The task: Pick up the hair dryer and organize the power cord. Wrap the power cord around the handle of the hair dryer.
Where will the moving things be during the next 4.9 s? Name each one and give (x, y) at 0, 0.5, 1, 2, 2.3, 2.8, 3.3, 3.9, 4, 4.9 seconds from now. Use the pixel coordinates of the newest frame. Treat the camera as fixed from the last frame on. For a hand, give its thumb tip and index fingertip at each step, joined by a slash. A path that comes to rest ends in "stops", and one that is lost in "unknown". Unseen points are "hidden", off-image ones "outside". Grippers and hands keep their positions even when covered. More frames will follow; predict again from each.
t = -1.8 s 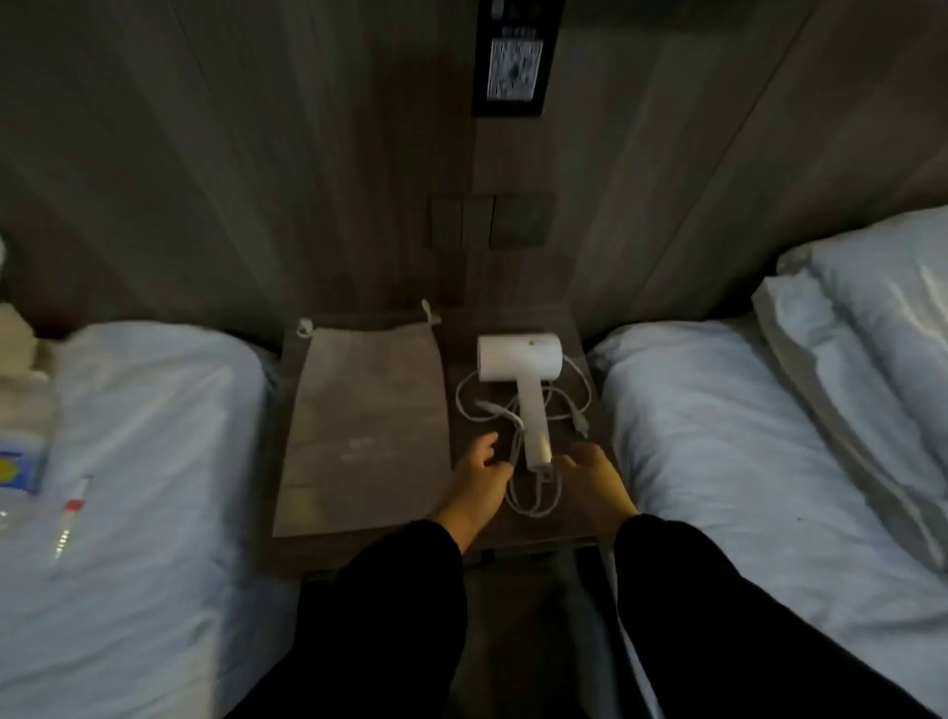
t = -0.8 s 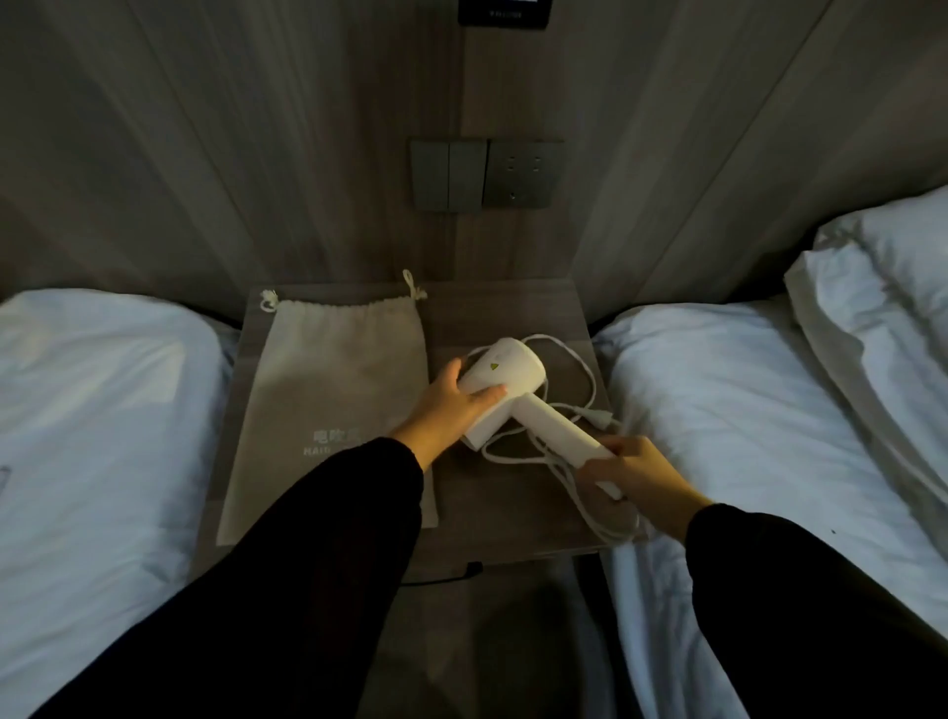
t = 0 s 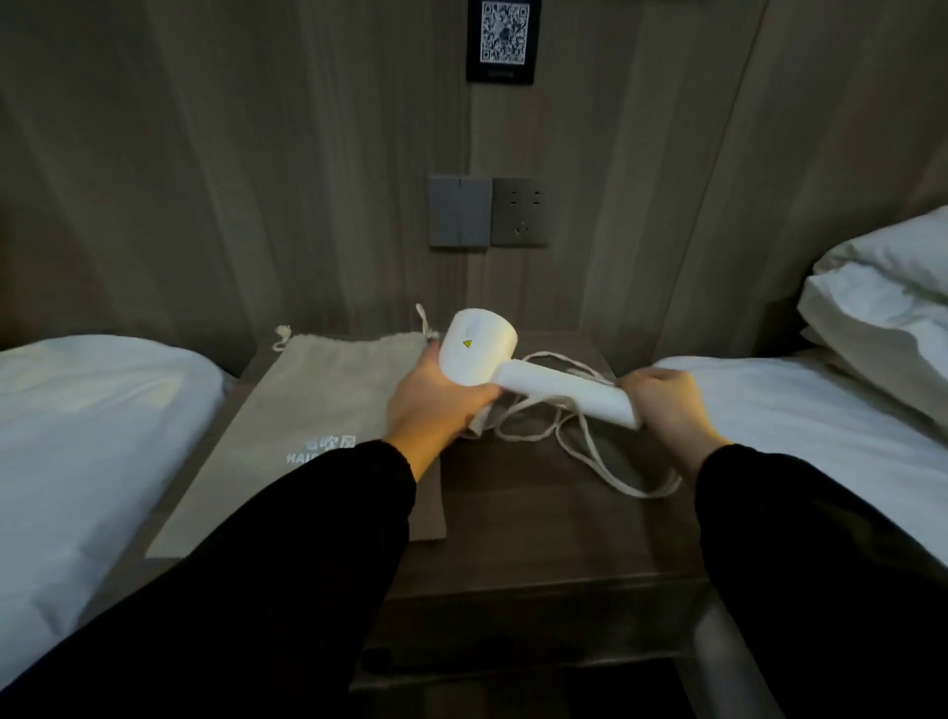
white hair dryer with cord: (501, 371) (432, 349) (432, 389) (338, 470) (429, 556) (414, 657) (404, 661) (428, 714) outside outside
left hand: (497, 379)/(461, 339) (431, 401)/(370, 378) (418, 517)/(333, 447) (286, 636)/(222, 524) outside/(307, 580) outside/(359, 627) outside/(345, 637) outside/(366, 642) outside/(338, 626) outside/(382, 639)
right hand: (624, 385)/(613, 396) (762, 634)/(773, 684) outside/(719, 578) (729, 695)/(850, 510) outside/(575, 655) outside outside outside outside outside

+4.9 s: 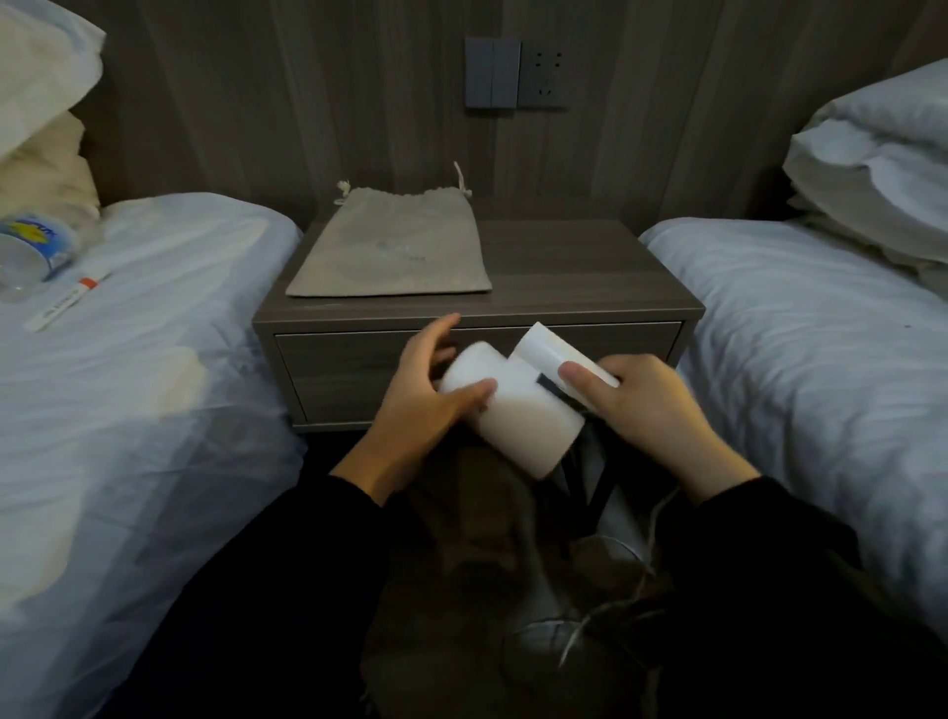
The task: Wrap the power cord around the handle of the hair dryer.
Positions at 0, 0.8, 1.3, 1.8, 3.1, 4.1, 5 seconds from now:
white hair dryer with cord: (529, 400) (526, 384) (500, 336) (467, 317) (565, 459) (566, 446) (505, 334)
left hand: (500, 378)/(460, 307) (501, 459)/(492, 376) (497, 398)/(473, 369) (473, 383)/(429, 343) (515, 497)/(531, 413) (527, 499)/(556, 390) (511, 400)/(461, 294)
right hand: (561, 361)/(599, 404) (647, 323)/(628, 345) (554, 403)/(554, 388) (528, 427)/(494, 417) (587, 392)/(575, 414) (620, 364)/(606, 413) (583, 327)/(526, 364)

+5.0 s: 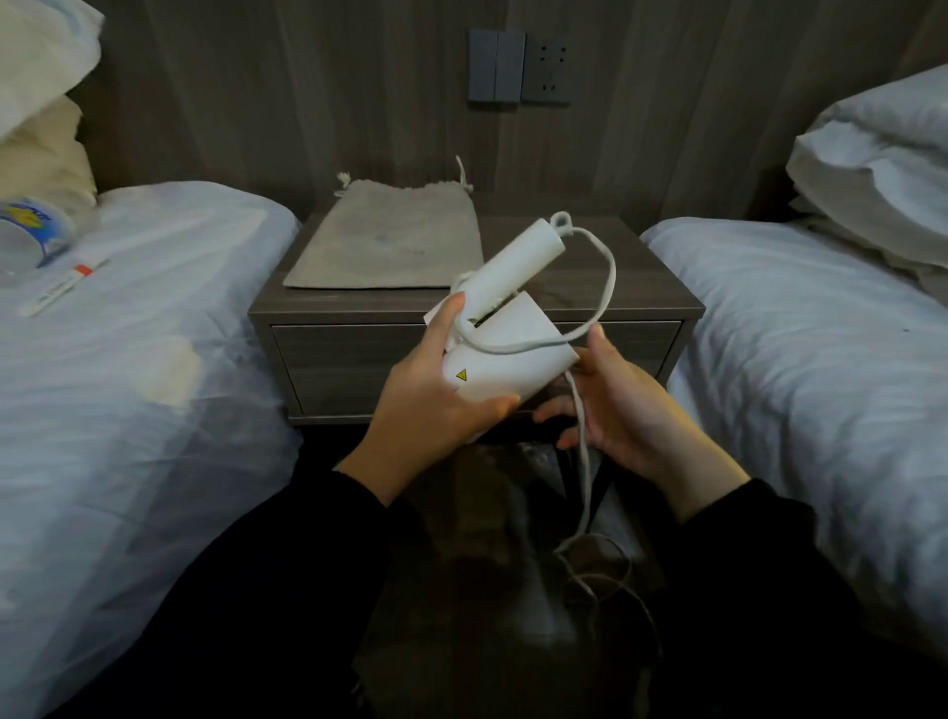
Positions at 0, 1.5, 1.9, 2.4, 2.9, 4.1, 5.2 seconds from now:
white hair dryer with cord: (504, 329) (495, 335) (502, 348) (514, 378) (532, 404) (555, 453) (549, 412)
left hand: (508, 395)/(460, 288) (506, 400)/(472, 306) (493, 413)/(487, 321) (491, 442)/(508, 350) (492, 458)/(532, 374) (529, 493)/(582, 402) (531, 477)/(538, 367)
right hand: (582, 323)/(525, 359) (540, 401)/(547, 441) (568, 424)/(539, 427) (571, 409)/(548, 413) (631, 364)/(598, 358) (568, 375)/(567, 379) (611, 382)/(627, 393)

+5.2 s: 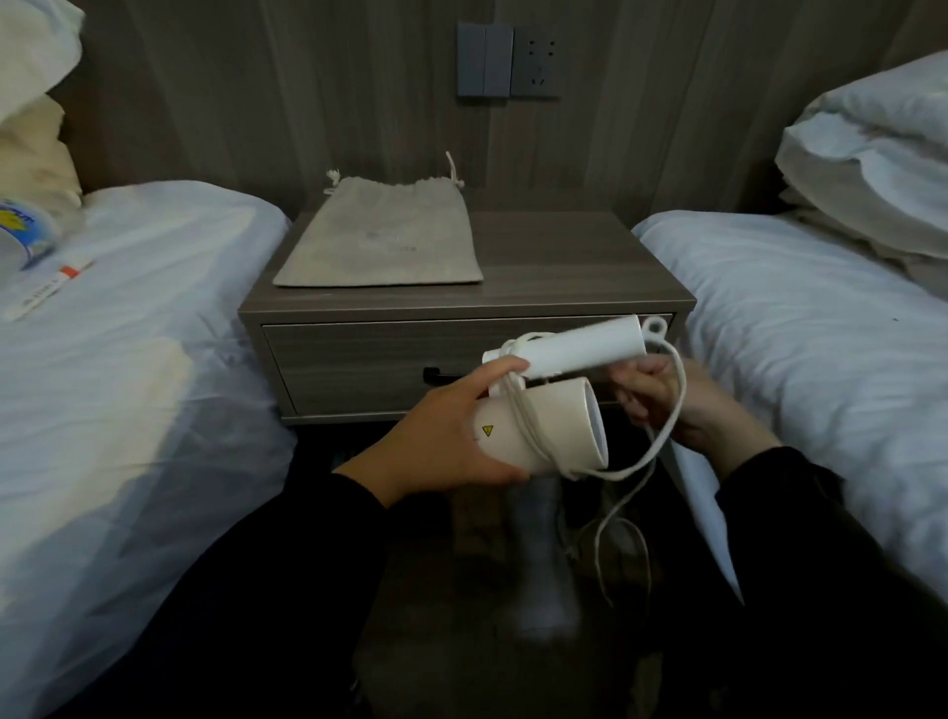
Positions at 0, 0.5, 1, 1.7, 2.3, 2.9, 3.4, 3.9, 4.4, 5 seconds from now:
white hair dryer with cord: (542, 406) (499, 355) (491, 331) (497, 355) (530, 407) (547, 433) (552, 444) (552, 439) (547, 437) (529, 370)
left hand: (525, 472)/(530, 362) (507, 397)/(464, 302) (504, 389)/(444, 280) (480, 419)/(483, 306) (498, 454)/(537, 350) (505, 477)/(563, 388) (511, 481)/(577, 403) (515, 478)/(565, 395) (511, 483)/(554, 390) (519, 423)/(504, 325)
right hand: (604, 376)/(620, 386) (572, 361)/(571, 401) (534, 391)/(548, 432) (522, 406)/(533, 412) (581, 372)/(587, 366) (585, 397)/(574, 370) (573, 392)/(557, 369) (563, 377)/(580, 375) (616, 353)/(625, 371) (596, 366)/(595, 375)

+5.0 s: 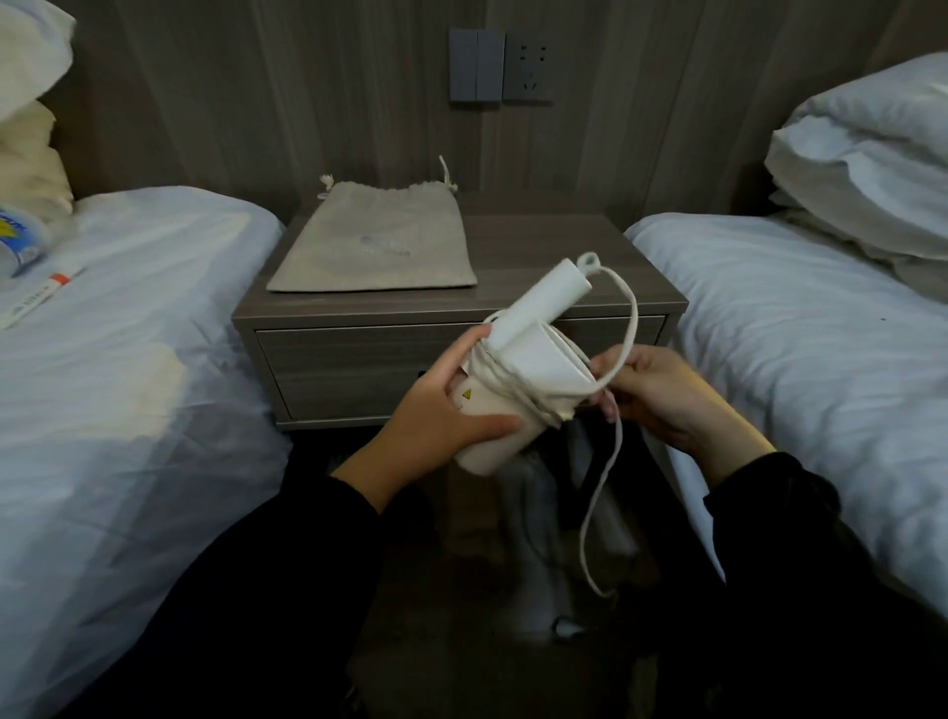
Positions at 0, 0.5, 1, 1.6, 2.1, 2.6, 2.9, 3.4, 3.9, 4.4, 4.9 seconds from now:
white hair dryer with cord: (523, 374) (506, 365) (495, 364) (472, 347) (519, 414) (537, 432) (548, 447) (534, 449) (535, 459) (491, 369) (475, 359)
left hand: (514, 427)/(497, 329) (501, 381)/(470, 316) (507, 388)/(473, 312) (461, 411)/(465, 311) (492, 464)/(530, 369) (510, 476)/(553, 385) (521, 497)/(569, 398) (505, 487)/(554, 401) (501, 510)/(546, 406) (487, 420)/(472, 329) (483, 384)/(448, 309)
right hand: (589, 368)/(588, 378) (570, 355)/(589, 401) (549, 405)/(563, 430) (531, 402)/(533, 420) (547, 373)/(589, 395) (582, 366)/(578, 371) (576, 379)/(562, 374) (564, 383)/(591, 398) (600, 382)/(620, 406) (574, 384)/(564, 417) (535, 394)/(538, 425)

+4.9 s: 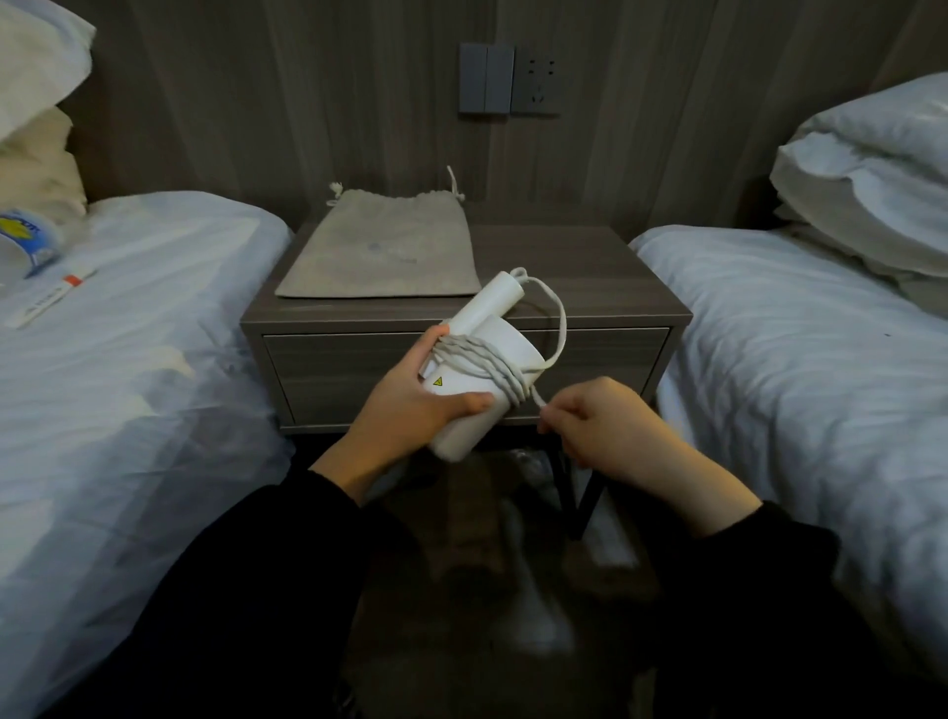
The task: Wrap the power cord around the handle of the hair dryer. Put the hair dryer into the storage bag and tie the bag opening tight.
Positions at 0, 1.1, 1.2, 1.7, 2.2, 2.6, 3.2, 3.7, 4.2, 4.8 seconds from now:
white hair dryer with cord: (480, 368) (518, 411) (519, 414) (524, 414) (524, 420) (538, 445) (538, 397) (514, 332) (569, 256) (600, 239)
beige drawstring storage bag: (384, 245) (384, 245) (384, 245) (384, 245) (384, 245) (384, 245) (384, 245) (384, 245) (385, 241) (433, 268)
left hand: (487, 393)/(454, 318) (508, 467)/(513, 355) (512, 467)/(517, 356) (523, 474)/(518, 356) (521, 477)/(522, 361) (517, 498)/(553, 389) (520, 414)/(477, 299) (527, 364)/(436, 263) (479, 295)/(469, 270) (410, 266)/(398, 255)
right hand: (539, 404)/(541, 435) (553, 394)/(563, 397) (553, 398)/(557, 395) (538, 408)/(527, 385) (542, 452)/(537, 358) (550, 466)/(546, 388) (556, 395)/(587, 408) (540, 336)/(549, 354) (590, 261)/(589, 296) (628, 246)/(612, 278)

